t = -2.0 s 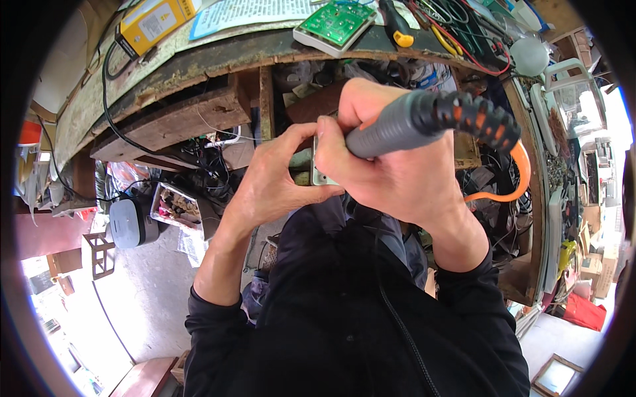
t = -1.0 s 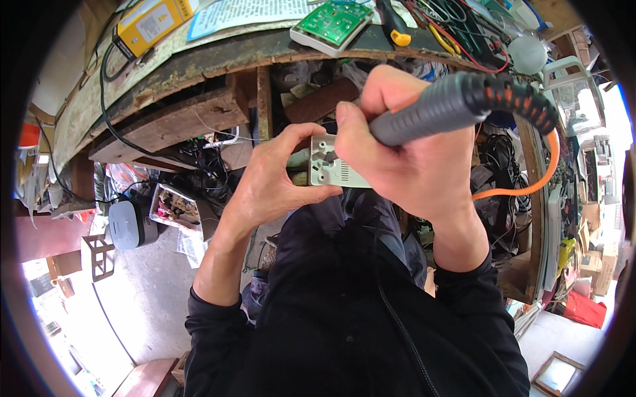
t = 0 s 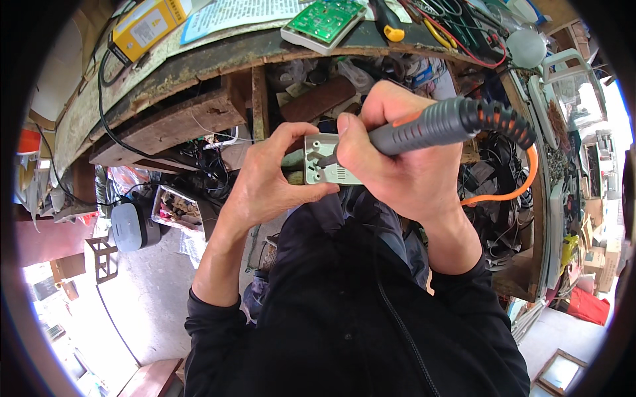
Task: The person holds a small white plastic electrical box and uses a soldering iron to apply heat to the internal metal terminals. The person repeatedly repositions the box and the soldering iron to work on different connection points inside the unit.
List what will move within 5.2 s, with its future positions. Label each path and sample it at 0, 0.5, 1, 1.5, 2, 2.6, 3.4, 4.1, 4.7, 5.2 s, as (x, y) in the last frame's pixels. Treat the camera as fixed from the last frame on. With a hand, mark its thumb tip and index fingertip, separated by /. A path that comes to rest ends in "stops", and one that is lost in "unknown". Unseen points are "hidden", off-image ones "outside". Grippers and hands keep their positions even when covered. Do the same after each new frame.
gray and orange soldering iron: (392, 139) (398, 136) (398, 135) (387, 138) (415, 142) (399, 141) (391, 139) stops
right hand: (345, 121)/(373, 145) (348, 117)/(379, 140) (351, 116)/(382, 141) (344, 122)/(372, 144) (368, 113)/(395, 143) (356, 123)/(385, 141) (352, 119)/(383, 144) stops

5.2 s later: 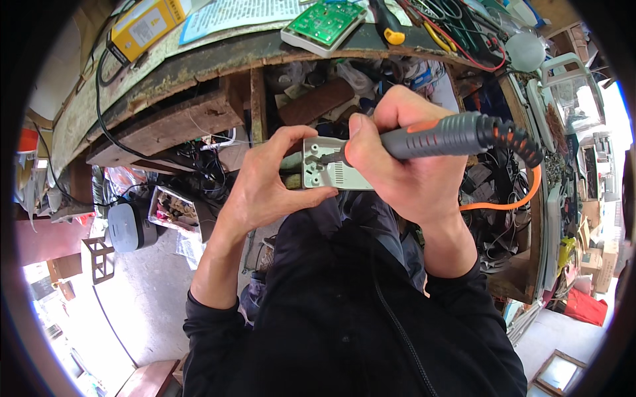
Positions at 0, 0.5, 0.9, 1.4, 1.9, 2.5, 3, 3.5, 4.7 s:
white plastic electrical box cover: (338, 166) (337, 165) (336, 166) (336, 167) (338, 163) (317, 135) (322, 139) (316, 137) (360, 160)
gray and orange soldering iron: (397, 144) (400, 141) (393, 140) (396, 140) (557, 119) hidden outside stops
left hand: (330, 191)/(314, 134) (328, 191)/(314, 134) (329, 191)/(315, 133) (328, 190)/(315, 133) (320, 187)/(304, 133) (305, 161)/(273, 111) (319, 166)/(282, 114) (309, 151)/(278, 101) (356, 142)/(333, 118)
right hand: (349, 120)/(379, 145) (351, 116)/(381, 144) (344, 120)/(374, 143) (344, 123)/(372, 145) (535, 85)/(538, 104) unknown

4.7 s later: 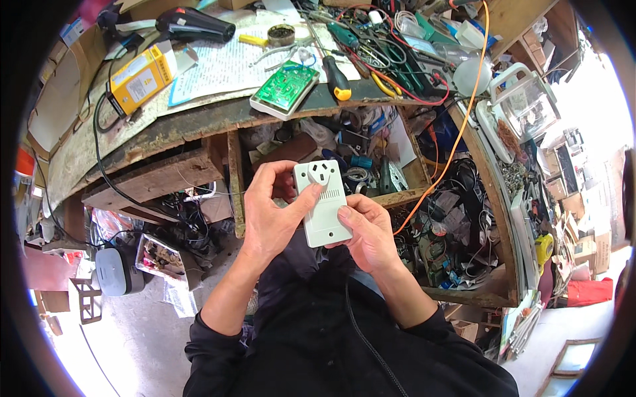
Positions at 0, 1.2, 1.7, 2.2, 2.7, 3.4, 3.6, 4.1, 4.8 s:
white plastic electrical box cover: (323, 202) (308, 202) (307, 201) (304, 200) (321, 195) (306, 195) (305, 200) (297, 201) (306, 199)
gray and orange soldering iron: (455, 4) (455, 4) (455, 4) (455, 4) (469, 6) (449, 162) (424, 191) (404, 191) (385, 213)
left hand: (317, 188)/(298, 169) (289, 174)/(288, 161) (289, 175)/(287, 161) (288, 173)/(287, 159) (297, 170)/(295, 155) (294, 161)/(297, 155) (294, 166)/(297, 159) (287, 166)/(291, 157) (290, 168)/(289, 159)
right hand: (347, 207)/(335, 204) (331, 206)/(317, 200) (330, 207)/(317, 201) (375, 152)/(368, 141) outside/(453, 1) (475, 164)/(459, 151) (439, 182)/(430, 184) (407, 186)/(403, 181) (379, 211)/(394, 207)

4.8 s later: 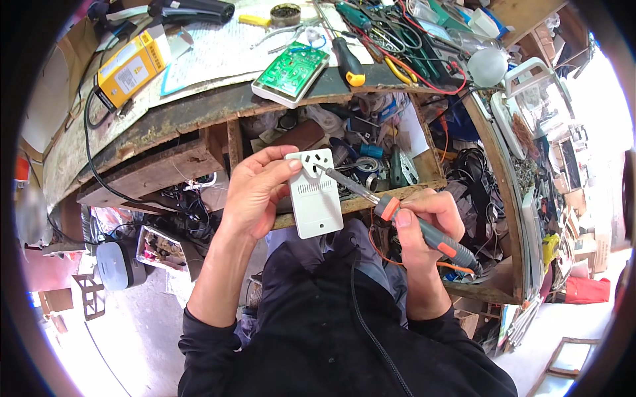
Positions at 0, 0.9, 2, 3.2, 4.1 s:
right hand: (395, 210)/(410, 206) (406, 204)/(414, 192) (403, 211)/(412, 197) stops

